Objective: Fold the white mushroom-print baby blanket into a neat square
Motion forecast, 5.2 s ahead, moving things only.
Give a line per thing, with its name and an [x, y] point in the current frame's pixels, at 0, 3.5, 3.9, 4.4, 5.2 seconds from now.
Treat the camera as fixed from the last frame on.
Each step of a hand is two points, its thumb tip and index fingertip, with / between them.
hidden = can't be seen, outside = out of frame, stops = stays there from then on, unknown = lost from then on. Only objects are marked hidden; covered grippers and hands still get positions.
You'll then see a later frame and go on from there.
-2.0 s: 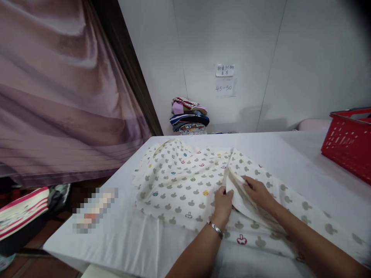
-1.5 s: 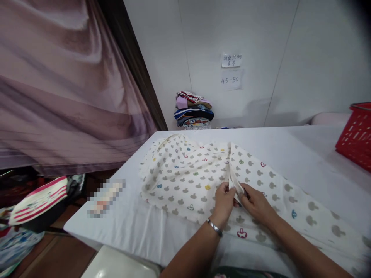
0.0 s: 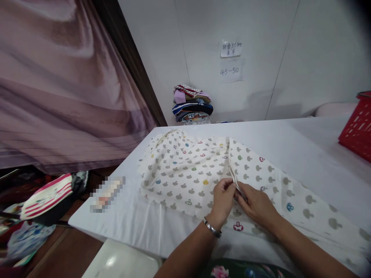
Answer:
white mushroom-print baby blanket: [226, 173] [244, 185] [245, 191] [245, 202] [233, 207]
left hand: [236, 184]/[238, 183] [237, 141]/[234, 145] [230, 154]/[229, 156] [251, 176]/[247, 179] [253, 197]/[248, 198]
right hand: [238, 194]/[232, 185] outside outside [365, 153]/[352, 151] [278, 224]/[274, 224]

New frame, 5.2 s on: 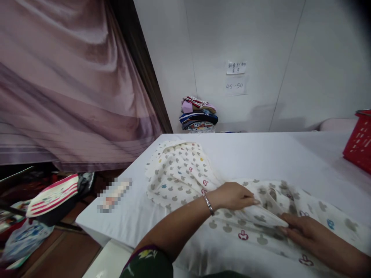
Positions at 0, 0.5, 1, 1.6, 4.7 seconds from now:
white mushroom-print baby blanket: [238, 214] [237, 205] [239, 206] [238, 204] [240, 208]
left hand: [257, 204]/[253, 205] [211, 186]/[215, 186] [213, 171]/[217, 172] [215, 174]/[220, 172] [214, 182]/[219, 177]
right hand: [283, 232]/[279, 233] [287, 250]/[284, 249] [284, 250]/[280, 249] [283, 249]/[278, 248] [303, 185]/[307, 194]

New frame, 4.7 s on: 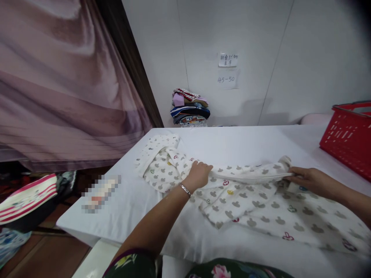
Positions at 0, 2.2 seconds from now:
left hand: [206, 174]/[212, 169] [232, 185]/[231, 186]

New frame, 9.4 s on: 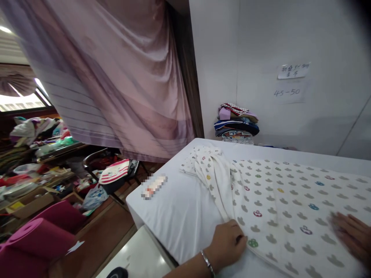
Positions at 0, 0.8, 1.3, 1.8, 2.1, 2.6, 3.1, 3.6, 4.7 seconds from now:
white mushroom-print baby blanket: [287, 205] [268, 187] [259, 183] [234, 190] [231, 193] [226, 196] [228, 195] [247, 198] [260, 213]
left hand: [245, 240]/[242, 244] [215, 169]/[208, 165] [201, 165]/[203, 165] [180, 192]/[183, 190] [179, 195]/[184, 195] [172, 199]/[178, 202] [172, 199]/[176, 207] [167, 172]/[168, 175] [221, 271]/[219, 265]

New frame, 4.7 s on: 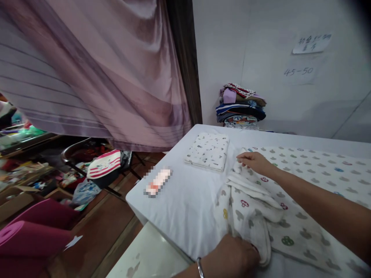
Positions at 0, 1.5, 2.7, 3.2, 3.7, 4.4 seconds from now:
white mushroom-print baby blanket: [299, 208] [298, 196] [278, 186] [236, 175] [224, 178] [232, 175]
left hand: [254, 272]/[252, 266] [215, 242]/[224, 238] [180, 178]/[183, 172] [174, 177]/[174, 174] [174, 181]/[175, 177] [171, 182]/[172, 179]
right hand: [241, 160]/[237, 161] [271, 142]/[275, 146] [265, 92]/[257, 95] [208, 108]/[205, 106] [204, 126]/[205, 123] [206, 146]/[206, 142]

